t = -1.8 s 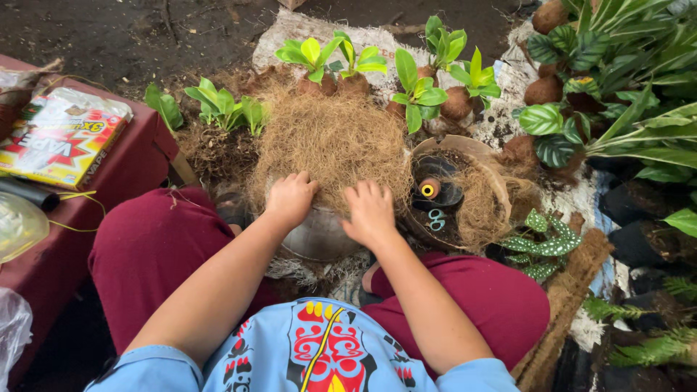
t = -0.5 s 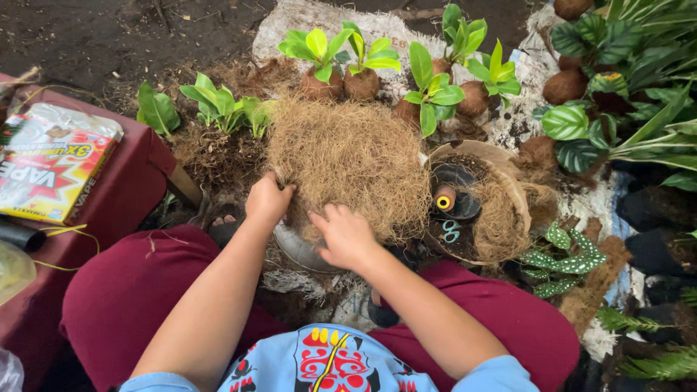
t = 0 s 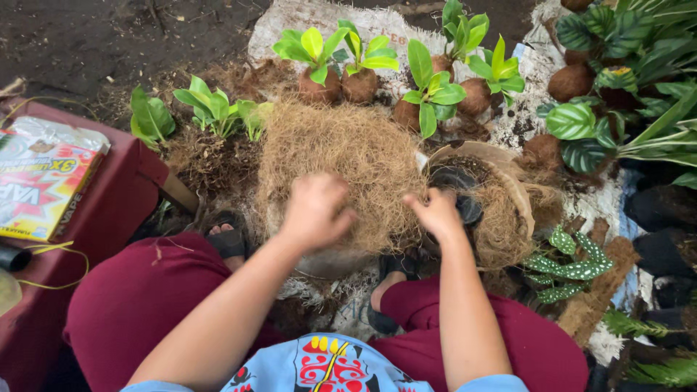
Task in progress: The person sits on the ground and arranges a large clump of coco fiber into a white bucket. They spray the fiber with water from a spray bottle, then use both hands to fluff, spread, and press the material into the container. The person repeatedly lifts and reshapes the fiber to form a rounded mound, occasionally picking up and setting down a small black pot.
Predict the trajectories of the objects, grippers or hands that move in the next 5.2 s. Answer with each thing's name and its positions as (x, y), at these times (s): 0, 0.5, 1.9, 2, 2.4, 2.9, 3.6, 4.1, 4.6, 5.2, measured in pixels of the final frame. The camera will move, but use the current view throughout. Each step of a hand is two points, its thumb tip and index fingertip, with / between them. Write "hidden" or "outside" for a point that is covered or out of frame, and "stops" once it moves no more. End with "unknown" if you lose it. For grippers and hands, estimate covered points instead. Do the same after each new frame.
large clump of coco fiber: (340, 174) (340, 172) (341, 176) (340, 177) (332, 175) (349, 183) (342, 196) (338, 200) (350, 176) (343, 165)
left hand: (349, 217)/(347, 192) (380, 238)/(379, 216) (359, 226)/(358, 193) (359, 228)/(360, 198) (371, 246)/(369, 225) (310, 118)/(301, 99) (321, 132)/(325, 116) (320, 115)/(310, 92) (293, 107)/(283, 85) (297, 223)/(314, 206)
right hand: (406, 197)/(427, 192) (387, 207)/(400, 195) (374, 228)/(377, 225) (376, 214)/(378, 213) (353, 196)/(354, 158) (400, 128)/(404, 112) (364, 136)/(365, 107) (328, 168)/(329, 133) (300, 191)/(297, 160) (362, 238)/(354, 210)

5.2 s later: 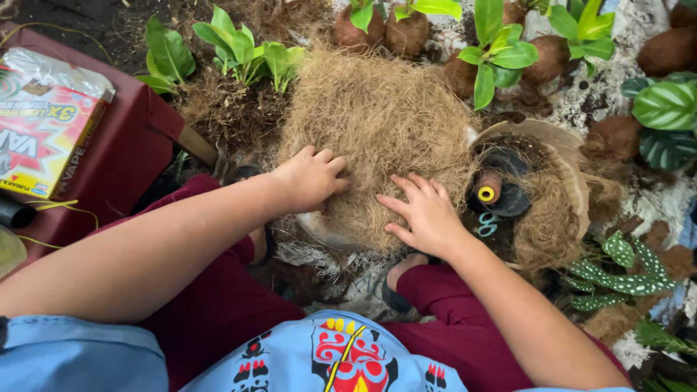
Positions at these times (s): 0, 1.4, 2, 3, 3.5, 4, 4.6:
black plastic pot: (502, 182) (502, 182) (502, 182) (506, 195) (489, 172) (415, 160) (450, 156)
brown thread spool with yellow core: (488, 188) (497, 199) (561, 197) (510, 182) stops
left hand: (319, 205)/(339, 187) (403, 238)/(417, 196) (414, 236)/(428, 198) (405, 218)/(417, 182) (423, 184)/(420, 152) (368, 145)/(378, 143) (351, 124)/(343, 103)
right hand: (390, 230)/(384, 197) (504, 216)/(501, 191) (548, 205)/(579, 193) (541, 191)/(546, 188) (568, 156)/(580, 164) (489, 137)/(435, 132) (522, 170)/(487, 143)

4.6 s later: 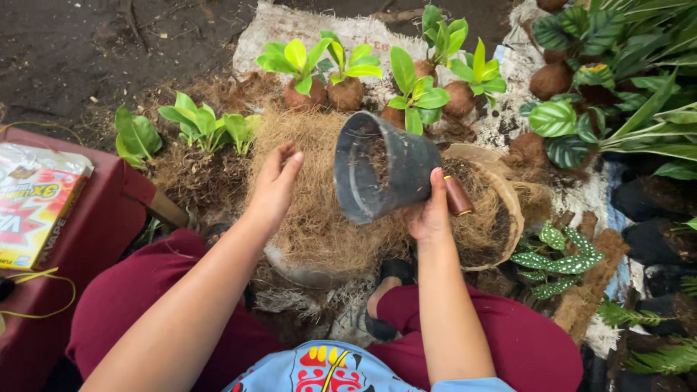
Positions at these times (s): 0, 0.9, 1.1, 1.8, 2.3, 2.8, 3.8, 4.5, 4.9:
black plastic pot: (383, 167) (334, 188) (338, 188) (310, 163) (257, 136) (259, 140) (250, 135) stops
left hand: (300, 155)/(293, 141) (279, 161)/(274, 152) (279, 162)/(273, 152) (265, 162)/(294, 161) (219, 163)/(241, 151) (220, 161)/(243, 150) (203, 160)/(230, 150) stops
right hand: (441, 167)/(415, 155) (319, 205)/(341, 143) (324, 203)/(345, 144) (380, 151)/(338, 149) (302, 213)/(310, 177) (329, 207)/(328, 176) (334, 168)/(337, 139) (323, 221)/(306, 201) (365, 179)/(357, 168)

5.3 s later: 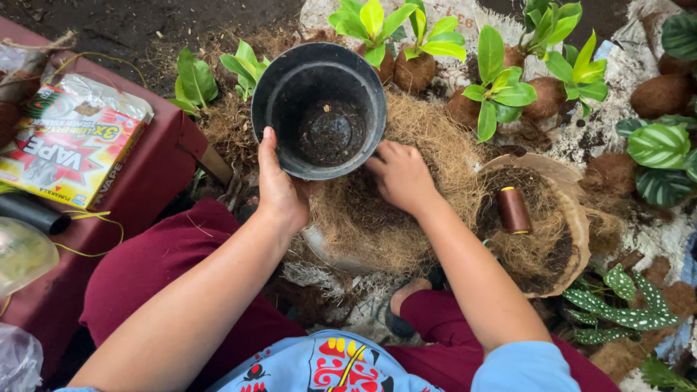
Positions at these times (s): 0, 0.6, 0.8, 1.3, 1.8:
right hand: (385, 171)/(369, 158) (422, 177)/(423, 154) (421, 187)/(419, 162) (429, 224)/(425, 206) (408, 230)/(398, 213)

